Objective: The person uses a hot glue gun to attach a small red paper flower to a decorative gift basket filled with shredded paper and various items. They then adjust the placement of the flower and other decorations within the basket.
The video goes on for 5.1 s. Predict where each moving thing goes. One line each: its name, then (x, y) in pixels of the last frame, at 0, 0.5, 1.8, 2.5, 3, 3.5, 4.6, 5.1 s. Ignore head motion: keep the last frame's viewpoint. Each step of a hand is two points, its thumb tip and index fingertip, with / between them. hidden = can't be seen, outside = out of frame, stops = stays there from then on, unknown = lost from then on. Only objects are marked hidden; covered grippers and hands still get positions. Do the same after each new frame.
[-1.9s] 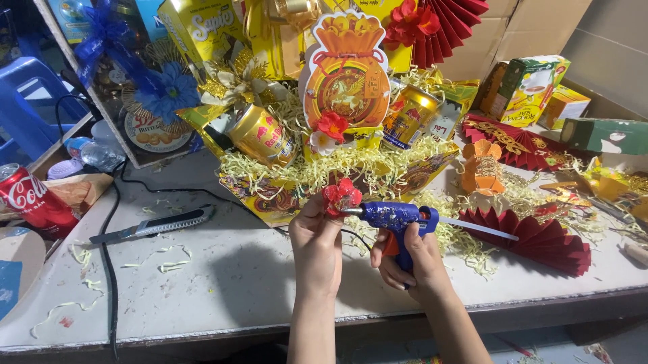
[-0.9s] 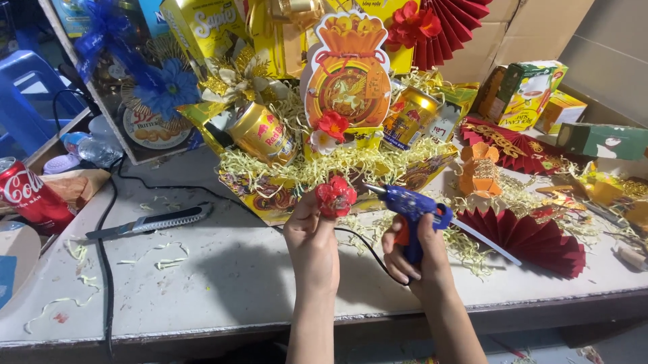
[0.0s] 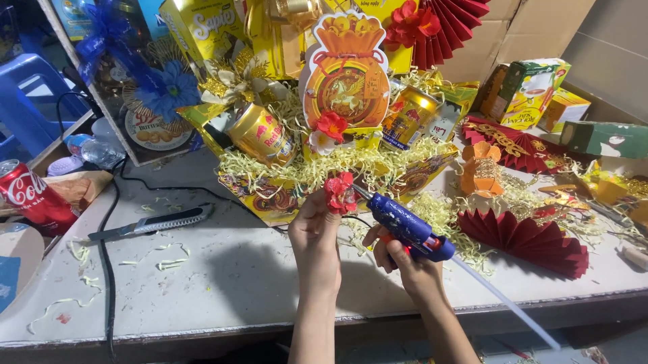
small red flower: (340, 193) (353, 200) (351, 199) (352, 196) (346, 194) (345, 194) (337, 197) (347, 203)
blue hot glue gun: (406, 226) (412, 228) (411, 229) (425, 229) (412, 231) (412, 232) (408, 238) (410, 238)
left hand: (340, 204)/(338, 188) (351, 210)/(352, 193) (348, 210)/(345, 193) (348, 209)/(341, 192) (343, 206)/(337, 194) (343, 205)/(334, 192) (338, 204)/(335, 193) (350, 208)/(347, 192)
right hand: (389, 242)/(378, 238) (399, 242)/(385, 239) (398, 242)/(382, 239) (418, 247)/(392, 245) (400, 244)/(385, 240) (398, 250)/(395, 264) (394, 248)/(390, 255) (392, 250)/(385, 250)

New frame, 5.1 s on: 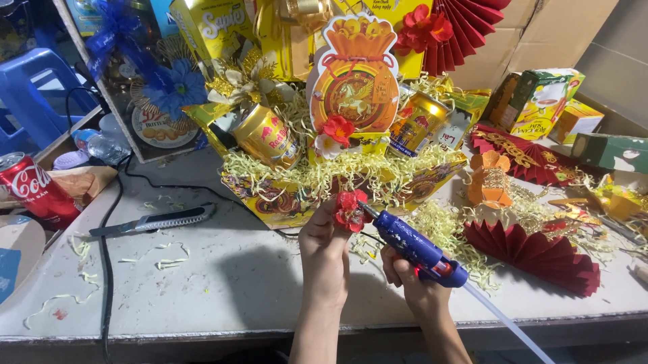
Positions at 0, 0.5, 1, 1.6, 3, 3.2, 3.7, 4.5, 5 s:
blue hot glue gun: (416, 248) (405, 251) (415, 250) (408, 234) (405, 229) (406, 230) (408, 235) (404, 235) (409, 233)
left hand: (354, 215)/(352, 198) (348, 214)/(345, 197) (338, 212)/(331, 198) (350, 217)/(345, 199) (347, 215)/(341, 202) (348, 215)/(342, 202) (345, 215)/(343, 200) (345, 217)/(342, 205) (351, 218)/(350, 200)
right hand: (397, 260)/(389, 259) (383, 261)/(382, 257) (402, 268)/(389, 262) (412, 243)/(386, 258) (416, 237)/(384, 267) (419, 240)/(387, 258) (419, 246)/(391, 263) (416, 246)/(387, 263) (423, 242)/(389, 259)

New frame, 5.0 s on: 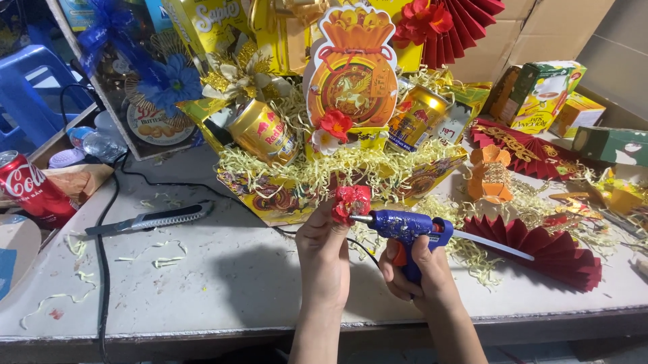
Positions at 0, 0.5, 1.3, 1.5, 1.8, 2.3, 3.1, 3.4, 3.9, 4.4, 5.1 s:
blue hot glue gun: (409, 230) (409, 228) (419, 224) (416, 226) (414, 225) (417, 226) (416, 243) (420, 242) (418, 242) (411, 243) (410, 246)
right hand: (424, 239)/(389, 257) (423, 238)/(389, 256) (432, 234)/(394, 252) (431, 235)/(393, 251) (427, 235)/(392, 251) (432, 238)/(397, 251) (403, 258)/(379, 257) (410, 257)/(402, 278) (400, 252)/(381, 259) (389, 253)/(379, 257) (388, 256)/(386, 252)

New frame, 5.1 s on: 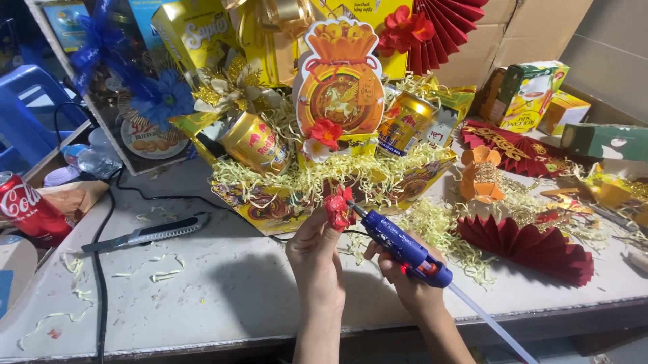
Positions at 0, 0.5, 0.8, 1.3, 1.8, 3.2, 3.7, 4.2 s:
right hand: (382, 259)/(381, 255) (380, 261)/(381, 255) (380, 265)/(386, 251) (373, 269)/(375, 246) (379, 264)/(383, 249) (376, 263)/(377, 252) (378, 270)/(385, 252) (384, 258)/(379, 245)

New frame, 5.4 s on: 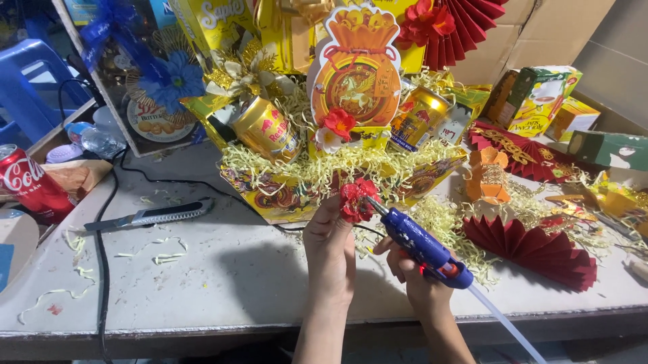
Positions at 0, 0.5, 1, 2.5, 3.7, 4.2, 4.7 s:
small red flower: (357, 200) (356, 200) (356, 199) (353, 199) (340, 196) (353, 201) (343, 198)
blue hot glue gun: (422, 247) (415, 246) (415, 239) (414, 249) (404, 252) (411, 246) (420, 241)
left hand: (353, 210)/(354, 194) (349, 211)/(351, 194) (350, 210)/(351, 194) (352, 211)/(346, 199) (337, 209)/(333, 195) (350, 209)/(352, 199) (341, 211)/(334, 196)
right hand: (405, 262)/(398, 273) (398, 261)/(379, 257) (398, 252)/(380, 255) (393, 257)/(385, 254) (379, 259)/(384, 239) (389, 253)/(388, 248) (399, 251)/(387, 250)

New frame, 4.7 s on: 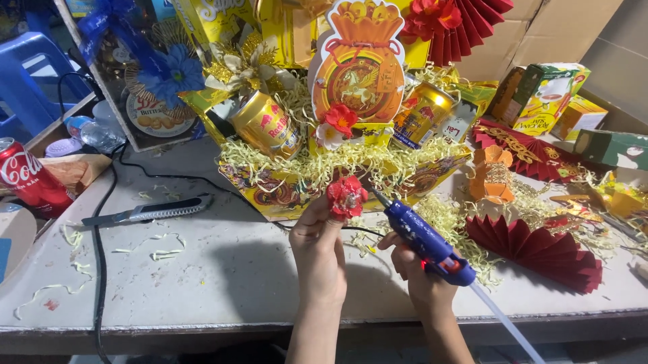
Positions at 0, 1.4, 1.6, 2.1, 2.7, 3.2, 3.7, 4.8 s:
blue hot glue gun: (425, 242) (417, 245) (420, 246) (414, 247) (412, 250) (405, 251) (420, 248) (426, 231)
left hand: (344, 210)/(336, 194) (345, 209)/(337, 193) (347, 209)/(340, 192) (347, 211)/(340, 193) (354, 210)/(348, 199) (346, 211)/(340, 200) (355, 208)/(350, 196) (358, 215)/(344, 198)
right hand: (403, 251)/(391, 250) (392, 257)/(399, 277) (393, 258)/(400, 253) (388, 254)/(389, 252) (387, 262)/(392, 253) (379, 255)/(381, 247) (396, 256)/(393, 272) (417, 248)/(402, 262)

